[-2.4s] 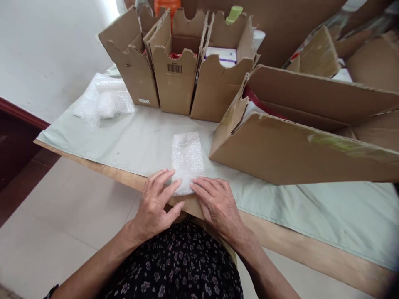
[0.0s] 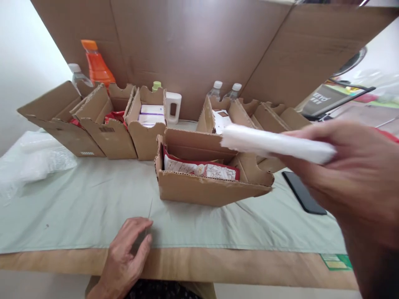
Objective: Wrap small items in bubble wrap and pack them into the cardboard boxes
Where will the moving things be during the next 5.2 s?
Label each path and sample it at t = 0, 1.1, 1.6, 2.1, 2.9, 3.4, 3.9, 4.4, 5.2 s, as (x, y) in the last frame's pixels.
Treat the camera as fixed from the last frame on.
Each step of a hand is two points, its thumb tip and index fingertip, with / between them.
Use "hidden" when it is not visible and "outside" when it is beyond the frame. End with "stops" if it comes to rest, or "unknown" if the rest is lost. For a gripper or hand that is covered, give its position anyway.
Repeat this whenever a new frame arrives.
bubble wrap sheet: (277, 145) (189, 153) (196, 155) (199, 157) (222, 200) (161, 174) (163, 171) (166, 166) (181, 119)
cardboard box with red-and-white bag: (209, 173) (209, 173) (209, 173) (209, 173) (247, 234) (169, 198) (172, 185) (181, 173) (191, 127)
left hand: (148, 231)/(154, 225) (146, 235)/(157, 230) (146, 237)/(155, 235) (145, 238)/(153, 234) (182, 260)/(176, 232) (162, 270)/(140, 232) (180, 273)/(164, 234) (185, 263)/(180, 225) (198, 190)/(195, 166)
right hand: (279, 150)/(284, 145) (201, 149)/(209, 153) (220, 154)/(218, 160) (237, 145)/(230, 146) (259, 261)/(255, 246) (209, 177)/(202, 157) (213, 162)/(211, 141) (212, 170)/(199, 160) (216, 167)/(208, 164)

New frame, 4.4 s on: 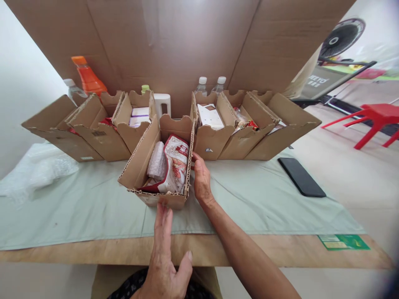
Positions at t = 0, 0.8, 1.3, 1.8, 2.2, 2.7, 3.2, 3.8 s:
bubble wrap sheet: (156, 160) (169, 117) stops
cardboard box with red-and-white bag: (162, 162) (172, 120) stops
cardboard box with tissue packs: (135, 121) (135, 121) (135, 121) (135, 121) (135, 121) (136, 124) (172, 196) (192, 163)
left hand: (178, 247)/(168, 211) (191, 182)/(187, 159) (170, 168)/(166, 154) (177, 173)/(169, 153) (194, 194)/(192, 176) (178, 265)/(186, 251) (113, 235)/(94, 209) (154, 192)/(147, 168)
right hand: (197, 159)/(188, 152) (206, 158)/(200, 156) (194, 161)/(191, 158) (188, 163)/(187, 156) (185, 161)/(186, 160) (137, 133)/(136, 128) (230, 224)/(216, 206) (209, 188)/(213, 182)

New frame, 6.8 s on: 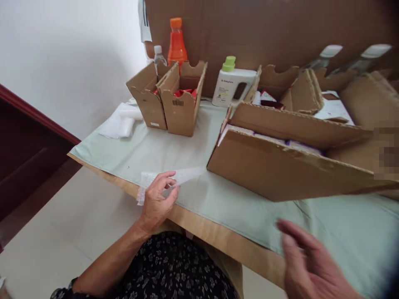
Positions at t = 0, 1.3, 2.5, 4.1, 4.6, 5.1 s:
cardboard box with tissue packs: (287, 158) (287, 158) (287, 158) (287, 158) (287, 158) (274, 156)
bubble wrap sheet: (168, 180) (249, 214) (232, 218) (280, 138) (273, 141) (279, 138)
left hand: (175, 185)/(176, 189) (218, 219)/(235, 210) (206, 223)/(216, 213) (243, 107)/(230, 119) unknown
right hand: (275, 236)/(278, 219) (243, 226)/(235, 209) (241, 230)/(236, 213) (348, 147)/(338, 146) (308, 151)/(338, 158) (321, 189)/(320, 175)

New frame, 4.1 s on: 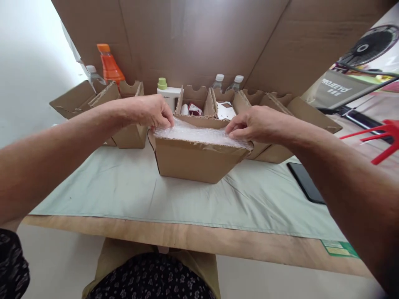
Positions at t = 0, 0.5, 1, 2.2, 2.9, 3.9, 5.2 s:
cardboard box with tissue packs: (199, 151) (199, 151) (199, 149) (143, 140) (156, 106) stops
bubble wrap sheet: (201, 135) (199, 138) (198, 135) (149, 138) (163, 103) stops
cardboard box with red packets: (123, 116) (123, 116) (123, 116) (123, 116) (123, 116) hidden (206, 148)
right hand: (233, 135)/(229, 135) (219, 141)/(232, 143) (225, 165)/(227, 156) (172, 156)/(169, 149) (176, 155)/(176, 150) (188, 148)/(188, 145) (215, 174)/(216, 171)

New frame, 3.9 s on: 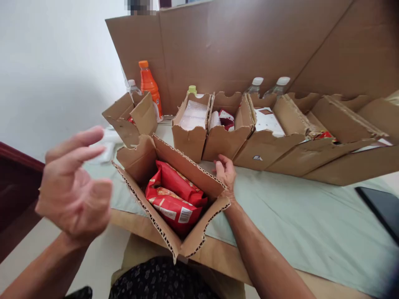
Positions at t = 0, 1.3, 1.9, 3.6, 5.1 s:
cardboard box with red packets: hidden (238, 161) (232, 160) (221, 165) (221, 165)
bubble wrap sheet: hidden hidden hidden (157, 208) (273, 286)
right hand: (218, 159)/(217, 156) (248, 191)/(249, 188) (247, 192)/(247, 191) (244, 264)/(241, 226) (349, 273)/(320, 273)

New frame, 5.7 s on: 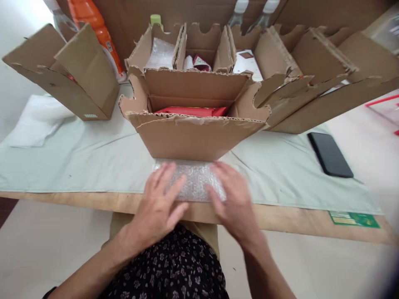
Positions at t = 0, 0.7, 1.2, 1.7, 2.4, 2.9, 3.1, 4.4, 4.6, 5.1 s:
bubble wrap sheet: (190, 181) (198, 183) (196, 218) (274, 253) (247, 191) (250, 188) (246, 187) (254, 194) (237, 204) (236, 221)
left hand: (180, 199)/(184, 173) (181, 204)/(186, 184) (180, 226)/(193, 204) (258, 207)/(273, 210) (227, 217)/(241, 207) (234, 202)/(247, 183) (227, 215)/(242, 205) (233, 205)/(233, 193) (247, 220)/(242, 205) (225, 225)/(240, 221)
right hand: (209, 184)/(206, 164) (229, 182)/(233, 181) (230, 229)/(220, 210) (268, 295)/(257, 275) (280, 244)/(247, 226) (243, 223)/(241, 211) (248, 221)/(241, 210) (261, 211)/(259, 200) (250, 219)/(245, 210) (247, 224)/(244, 223)

